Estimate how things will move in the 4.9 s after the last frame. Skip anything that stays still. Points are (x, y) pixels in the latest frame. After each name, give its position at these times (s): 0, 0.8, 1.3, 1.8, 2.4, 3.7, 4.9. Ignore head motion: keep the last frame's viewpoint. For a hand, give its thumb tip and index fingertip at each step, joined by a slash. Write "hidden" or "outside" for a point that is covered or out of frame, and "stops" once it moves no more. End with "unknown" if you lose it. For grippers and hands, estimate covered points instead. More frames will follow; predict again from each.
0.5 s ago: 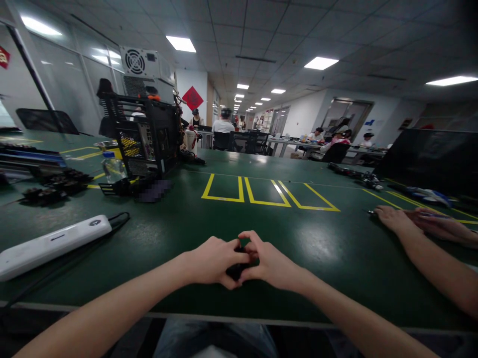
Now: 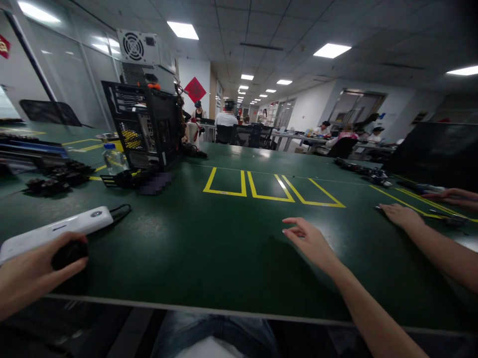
small black plastic housing: (211, 244) (180, 219) (239, 199) (239, 208) stops
right hand: (288, 230)/(284, 221) (264, 245)/(258, 241) (242, 194)/(241, 196) (243, 206)/(242, 200) (242, 209)/(242, 197) (242, 210)/(243, 201) (244, 204)/(244, 199)

